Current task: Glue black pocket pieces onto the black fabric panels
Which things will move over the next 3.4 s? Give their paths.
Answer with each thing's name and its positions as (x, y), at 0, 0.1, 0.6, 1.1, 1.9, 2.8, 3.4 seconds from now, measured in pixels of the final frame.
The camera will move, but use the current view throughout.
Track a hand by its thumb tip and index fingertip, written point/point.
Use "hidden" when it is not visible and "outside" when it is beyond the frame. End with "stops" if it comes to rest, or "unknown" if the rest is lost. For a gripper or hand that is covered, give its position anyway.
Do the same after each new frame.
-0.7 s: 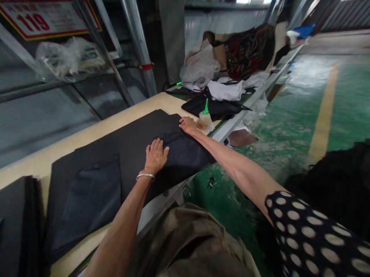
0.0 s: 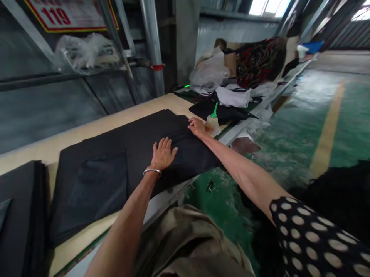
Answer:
left hand: (175, 148)/(171, 140) (176, 149)/(172, 140) (175, 148)/(171, 140) (172, 147)/(172, 140) (184, 149)/(181, 141) (179, 142)/(177, 137) (176, 141)/(172, 135)
right hand: (190, 127)/(189, 122) (190, 127)/(189, 122) (190, 126)/(189, 120) (178, 153)/(181, 142) (181, 156)/(181, 142) (180, 135)/(184, 128) (179, 134)/(178, 130)

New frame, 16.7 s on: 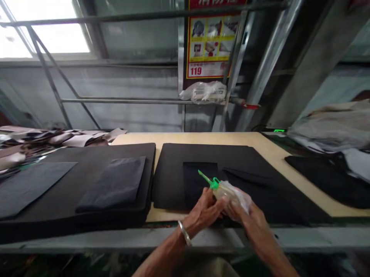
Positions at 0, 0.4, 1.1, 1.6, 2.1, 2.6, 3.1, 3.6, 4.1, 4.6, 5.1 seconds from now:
glue bottle with green nozzle: (230, 195) (221, 174) (206, 165) (196, 163) (189, 162) (194, 162) (216, 163) (250, 159) (326, 216) (322, 217) (271, 178)
left hand: (229, 197)/(229, 195) (192, 182)/(191, 175) (192, 182)/(189, 173) (191, 182)/(188, 175) (191, 182)/(188, 176) (190, 182)/(188, 176) (190, 181)/(188, 175) (188, 178)/(187, 175) (230, 188)/(232, 188) (236, 180)/(236, 173) (237, 182)/(230, 166)
right hand: (232, 199)/(229, 187) (219, 177)/(225, 166) (212, 169)/(202, 158) (203, 167)/(193, 157) (197, 167)/(188, 157) (201, 167)/(193, 158) (221, 166)/(213, 159) (247, 159)/(249, 157) (327, 217)/(321, 212) (320, 216)/(321, 208) (265, 182)/(270, 172)

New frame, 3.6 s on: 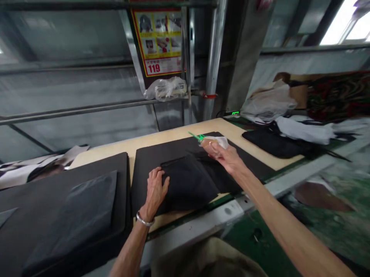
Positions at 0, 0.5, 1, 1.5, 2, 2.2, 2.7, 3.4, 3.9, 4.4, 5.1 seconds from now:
glue bottle with green nozzle: (214, 145) (270, 173) (269, 174) (233, 155) (215, 154) (217, 153) (222, 152) (215, 155) (213, 155) (262, 148) (265, 150)
left hand: (167, 178)/(166, 175) (205, 174)/(207, 174) (209, 165)/(209, 159) (211, 166)/(203, 154) (209, 168)/(197, 150) (209, 168)/(198, 150) (208, 168)/(199, 152) (208, 168)/(199, 152) (208, 168)/(198, 152) (207, 167)/(200, 153) (208, 163)/(205, 153)
right hand: (211, 145)/(213, 143) (271, 173)/(268, 170) (268, 174)/(268, 168) (230, 160)/(232, 150) (217, 159)/(212, 149) (225, 159)/(215, 148) (228, 160)/(219, 148) (220, 161)/(212, 150) (217, 162)/(210, 151) (265, 145)/(261, 144) (266, 150)/(271, 152)

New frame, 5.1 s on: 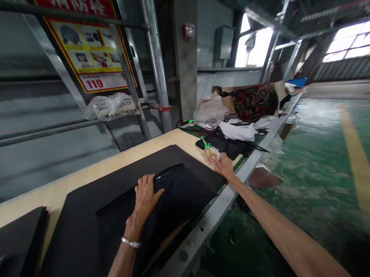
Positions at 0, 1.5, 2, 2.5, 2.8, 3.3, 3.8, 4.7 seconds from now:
glue bottle with green nozzle: (212, 156) hidden (154, 209) (154, 209) hidden hidden hidden hidden
black pocket piece: (124, 231) (127, 231) (81, 236) (70, 174) (102, 226) (103, 235) stops
left hand: (160, 187)/(155, 176) (135, 206)/(136, 204) unknown
right hand: (212, 157)/(216, 157) outside (86, 258)/(94, 259) (77, 189)/(81, 192) (110, 244)/(120, 226) (118, 254)/(125, 219) (121, 255)/(126, 221) (127, 246)/(125, 223)

